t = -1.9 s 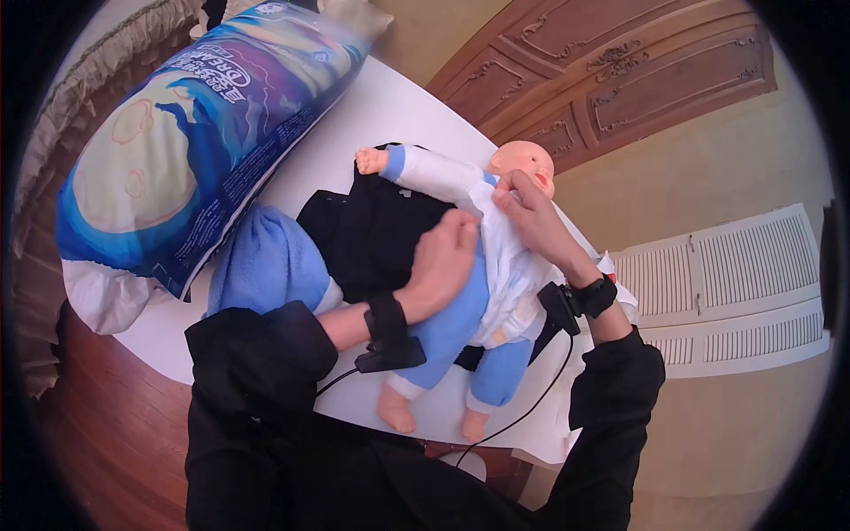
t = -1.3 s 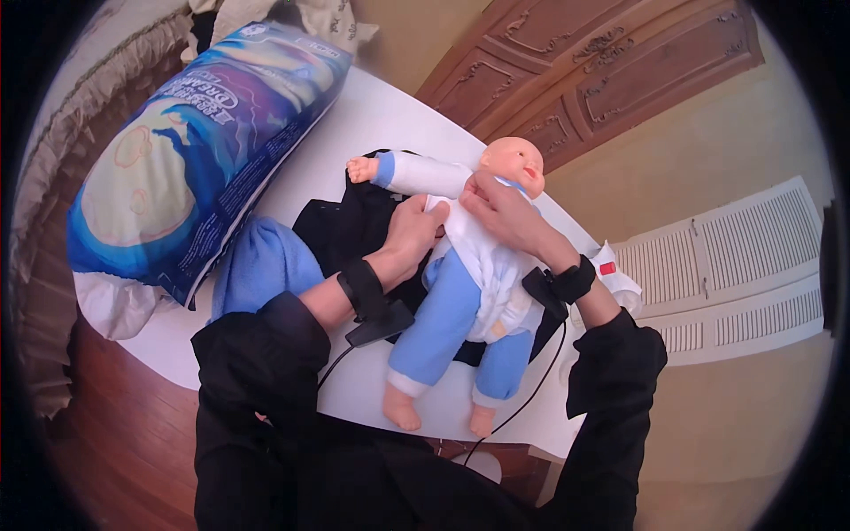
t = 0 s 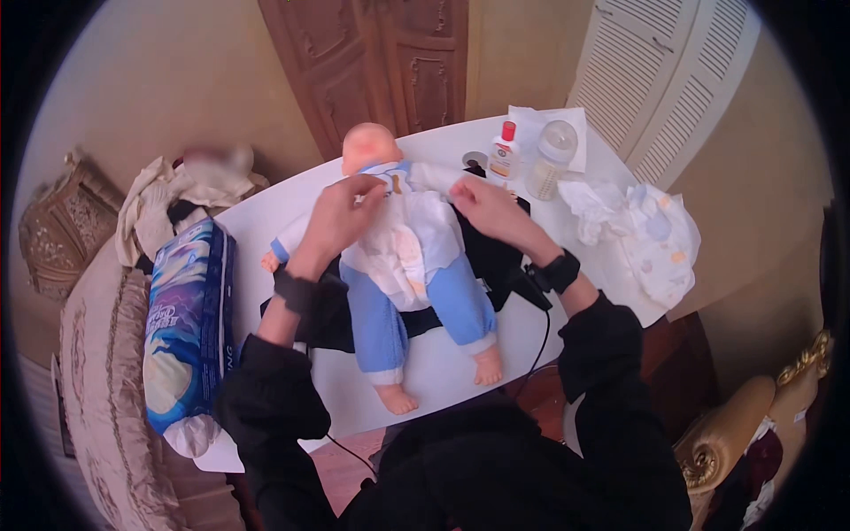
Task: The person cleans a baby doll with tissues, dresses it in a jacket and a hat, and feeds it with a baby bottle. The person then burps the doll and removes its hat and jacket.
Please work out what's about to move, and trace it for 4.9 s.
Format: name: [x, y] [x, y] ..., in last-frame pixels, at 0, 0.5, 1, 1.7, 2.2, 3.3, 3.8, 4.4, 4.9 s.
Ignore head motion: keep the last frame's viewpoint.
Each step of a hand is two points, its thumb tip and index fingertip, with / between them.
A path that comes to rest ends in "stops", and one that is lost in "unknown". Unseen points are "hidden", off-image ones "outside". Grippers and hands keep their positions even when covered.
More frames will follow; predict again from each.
baby doll in blue and white outfit: [401, 244] [409, 238] [411, 232] [404, 232] [403, 233] [384, 251] stops
white patterned diaper: [406, 255] [403, 253] [402, 247] [403, 245] [402, 249] [388, 258] stops
left hand: [374, 188]/[375, 181] [435, 190]/[427, 189] [429, 203]/[427, 198] [426, 185]/[426, 190] [422, 181]/[426, 190] [345, 282]/[340, 268] [350, 282]/[354, 272] [347, 291]/[350, 280] [344, 289]/[343, 281]
right hand: [458, 197]/[457, 190] [441, 225]/[443, 222] [440, 207]/[427, 202] [442, 192]/[428, 201] [438, 202]/[426, 209] [425, 233]/[430, 215] [418, 283]/[410, 224] [424, 277]/[409, 227] [426, 272]/[418, 267]

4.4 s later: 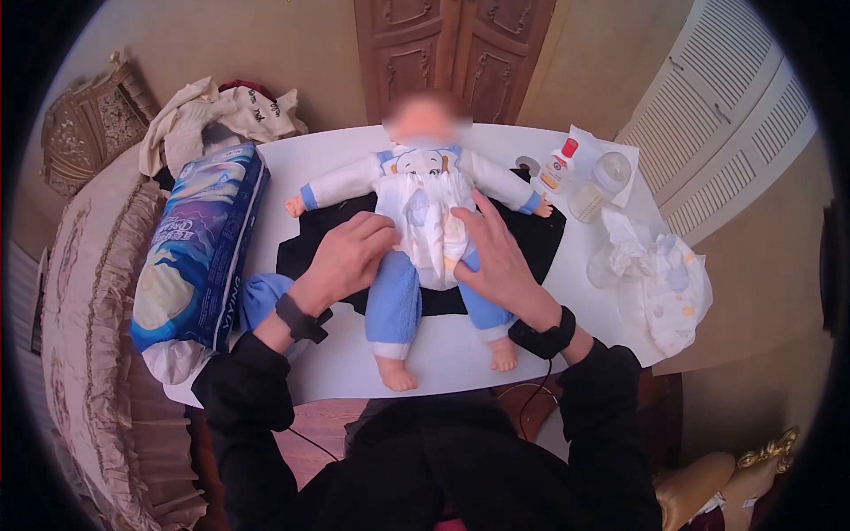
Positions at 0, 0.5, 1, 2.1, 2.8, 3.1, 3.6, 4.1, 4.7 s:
baby doll in blue and white outfit: [429, 226] [427, 223] [428, 227] [431, 221] [410, 215] [407, 216] [408, 218] [415, 220] [416, 222]
small black buttoned jacket: [438, 300] [438, 300] [438, 300] [438, 300] [438, 300] [333, 243] [322, 240] [336, 234] [339, 206]
left hand: [385, 251]/[393, 241] [384, 248]/[386, 240] [402, 223]/[402, 187] [320, 214]/[310, 183] [314, 196]/[309, 172] [314, 188]/[291, 194] [291, 171]/[292, 176] [347, 149]/[344, 150] [294, 189]/[284, 181]
right hand: [464, 259]/[464, 207] [469, 254]/[464, 247] [454, 223]/[448, 184] [422, 216]/[415, 178] [338, 183]/[328, 153] [337, 177]/[327, 147] [339, 189]/[319, 167] [339, 202]/[333, 189] [339, 195]/[333, 176]

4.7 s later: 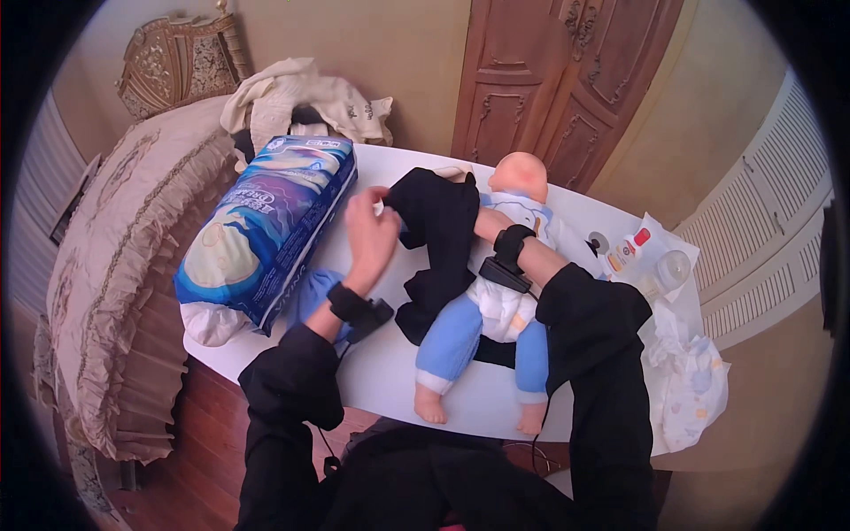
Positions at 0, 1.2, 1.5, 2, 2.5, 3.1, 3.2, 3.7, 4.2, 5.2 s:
baby doll in blue and white outfit: [499, 273] [512, 288] [512, 288] [502, 274] [503, 271] [505, 272] [506, 273] [503, 271] [502, 272] [492, 272]
small black buttoned jacket: [441, 239] [452, 266] [486, 257] [489, 278] stops
left hand: [390, 203]/[382, 192] [479, 239]/[462, 232] [544, 317]/[545, 297] [397, 226]/[390, 212] [402, 212]/[412, 199] [412, 220]/[424, 193] [408, 221]/[427, 203] [415, 198]/[410, 189] [410, 196]/[412, 201] [411, 227]/[412, 210]
right hand: [430, 222]/[427, 202] [472, 196]/[474, 182] [476, 223]/[469, 190] [509, 223]/[508, 226] [508, 226]/[508, 229] [506, 226]/[506, 229] [505, 226]/[505, 230] [507, 228]/[506, 231] [509, 228]/[508, 232] [532, 242]/[530, 234]

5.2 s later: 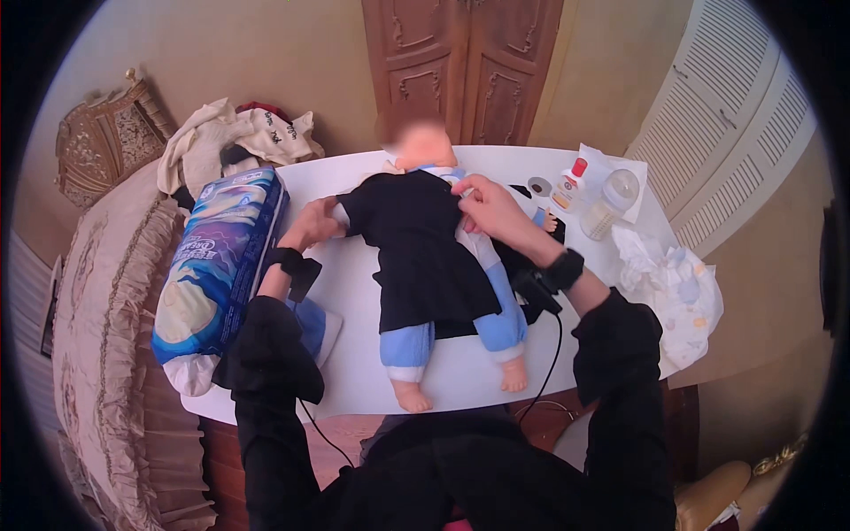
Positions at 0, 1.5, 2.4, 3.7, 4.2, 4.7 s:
small black buttoned jacket: [425, 255] [521, 263] [512, 253] [519, 257] [515, 255] [519, 239]
left hand: [343, 228]/[342, 213] [534, 213]/[547, 200] [518, 190]/[529, 165] [503, 184]/[529, 165] [501, 192]/[523, 182] [503, 197]/[506, 186]
right hand: [456, 206]/[454, 198] [564, 236]/[567, 212] [520, 201]/[527, 196] [522, 225]/[523, 222] [534, 191]/[530, 192] [540, 184]/[538, 169]

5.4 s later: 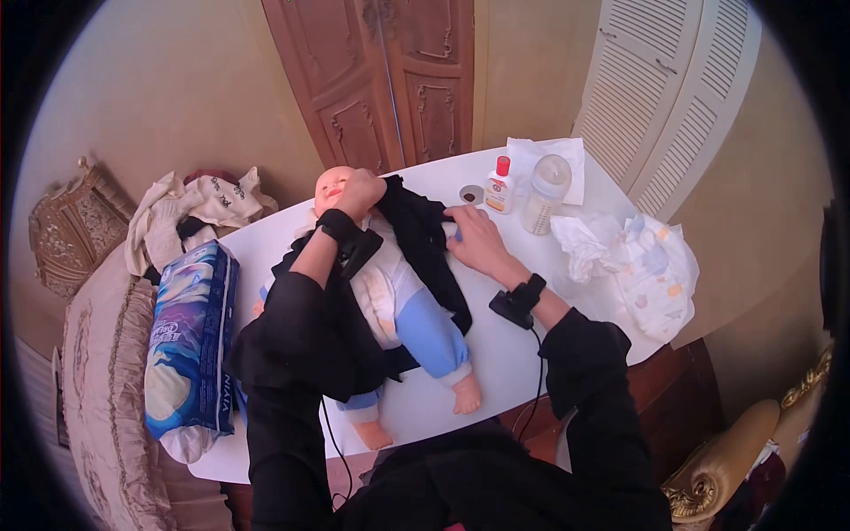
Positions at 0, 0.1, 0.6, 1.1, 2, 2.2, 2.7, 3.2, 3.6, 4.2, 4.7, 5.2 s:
small black buttoned jacket: [422, 247] [420, 246] [405, 232] [404, 239] [385, 305] [389, 306] [400, 294] [393, 292] [390, 292] [358, 311] [349, 314] [355, 319]
left hand: [379, 192]/[382, 185] [374, 189]/[374, 184] [350, 205]/[369, 198] [354, 206]/[371, 196] [434, 231]/[412, 212] [403, 225]/[407, 213] [425, 203]/[412, 196] [381, 184]/[386, 181] [361, 220]/[399, 204] [330, 302]/[333, 297] [430, 383]/[431, 355] [425, 421]/[438, 408]
right hand: [451, 236]/[449, 206] [446, 245]/[442, 210] [412, 246]/[416, 214] [417, 255]/[423, 251] [384, 369]/[381, 361] [388, 376]/[385, 367] [456, 258]/[458, 229] [455, 241]/[448, 203] [463, 245]/[459, 213] [460, 241]/[458, 210] [459, 245]/[454, 215] [465, 236]/[453, 207]

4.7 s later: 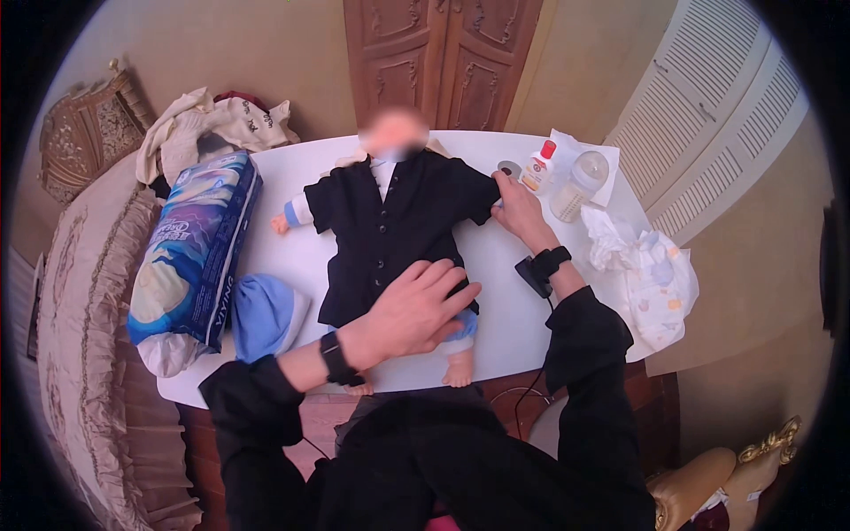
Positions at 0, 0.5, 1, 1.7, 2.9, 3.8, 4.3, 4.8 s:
small black buttoned jacket: [396, 236] [397, 244] [398, 243] [396, 238] [398, 238] [391, 245] [402, 246] [412, 247]
left hand: [460, 322]/[469, 293] [443, 363]/[462, 350] [359, 321]/[361, 309] [381, 263]/[382, 257] [385, 245]/[389, 231] [377, 306]/[376, 297] [398, 287]/[394, 269] [404, 280]/[393, 269]
right hand: [495, 209]/[498, 180] [501, 202]/[497, 173] [419, 302]/[405, 266] [406, 272]/[406, 260] [420, 248]/[416, 229] [442, 277]/[439, 273] [421, 273]/[416, 263] [429, 274]/[432, 265]

